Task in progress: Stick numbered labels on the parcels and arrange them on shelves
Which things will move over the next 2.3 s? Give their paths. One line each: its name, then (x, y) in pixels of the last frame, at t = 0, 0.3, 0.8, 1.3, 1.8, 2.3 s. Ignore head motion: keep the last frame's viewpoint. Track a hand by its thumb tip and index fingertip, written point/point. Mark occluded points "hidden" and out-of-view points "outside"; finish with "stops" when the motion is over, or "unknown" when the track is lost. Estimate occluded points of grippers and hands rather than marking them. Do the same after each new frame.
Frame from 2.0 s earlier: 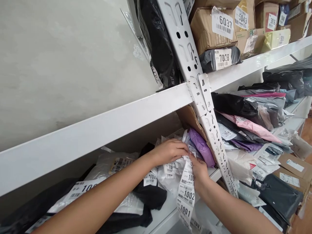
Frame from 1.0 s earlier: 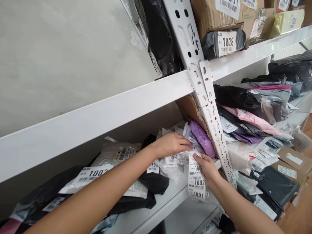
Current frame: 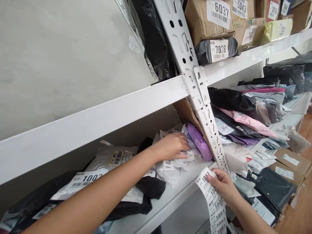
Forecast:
strip of numbered labels: (215, 205) (215, 189) (198, 180) (198, 175) (206, 188) (210, 196)
purple mailer parcel: (199, 142) (200, 145) (190, 142) (192, 140) (193, 146) (195, 143)
number label 1013: (205, 177) (208, 172) (201, 150) (195, 150) (194, 154) (194, 154)
right hand: (207, 176)/(211, 184) (209, 174)/(208, 171) (203, 151)/(200, 159) (201, 154)/(200, 165) (204, 176)/(208, 184) (210, 188)/(218, 194)

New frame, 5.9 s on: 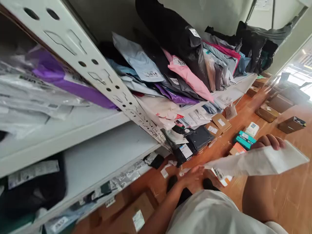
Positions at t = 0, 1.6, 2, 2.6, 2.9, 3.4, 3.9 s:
strip of numbered labels: (256, 162) outside outside outside outside outside outside
left hand: (203, 171)/(207, 169) outside unknown
right hand: (281, 154)/(268, 158) outside outside outside outside outside outside

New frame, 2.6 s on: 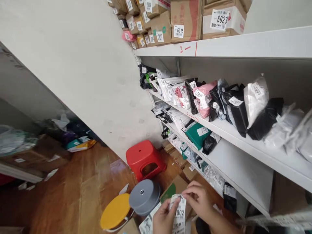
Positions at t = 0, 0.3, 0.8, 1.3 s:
strip of numbered labels: (178, 215) (186, 171) (185, 173) (184, 175)
white numbered sticker: (178, 198) (183, 152) (189, 132) (189, 130)
left hand: (179, 199)/(177, 201) (186, 161)/(185, 168) unknown
right hand: (182, 194)/(180, 196) (186, 147)/(186, 151) (189, 132)/(190, 133) (185, 146)/(182, 145)

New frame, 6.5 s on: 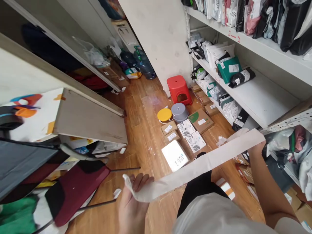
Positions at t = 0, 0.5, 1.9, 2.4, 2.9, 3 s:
strip of numbered labels: (195, 169) (217, 159) (109, 161) (104, 149) (100, 139) (98, 135)
left hand: (130, 177)/(130, 186) (164, 149)/(159, 161) unknown

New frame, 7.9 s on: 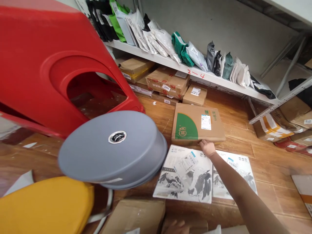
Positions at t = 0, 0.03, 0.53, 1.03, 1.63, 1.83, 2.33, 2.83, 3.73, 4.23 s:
number label 1002: hidden hidden hidden hidden outside outside outside outside outside (216, 152)
right hand: (201, 145)/(200, 146) (201, 145)/(200, 147) (200, 145)/(201, 148) (203, 143)/(205, 147) outside outside/(207, 219) outside outside outside (217, 172)/(217, 157)

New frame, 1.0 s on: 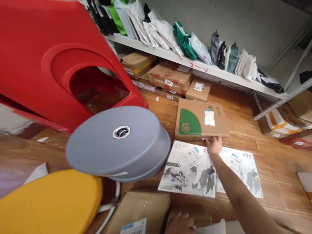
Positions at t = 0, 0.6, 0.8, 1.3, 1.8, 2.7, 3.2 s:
number label 1002: hidden (204, 233) outside outside outside outside (220, 148)
left hand: outside (197, 219)/outside (210, 220)/(213, 231) outside outside outside outside
right hand: (206, 139)/(208, 143) outside/(204, 230) outside/(211, 214) outside outside outside (220, 168)/(221, 153)

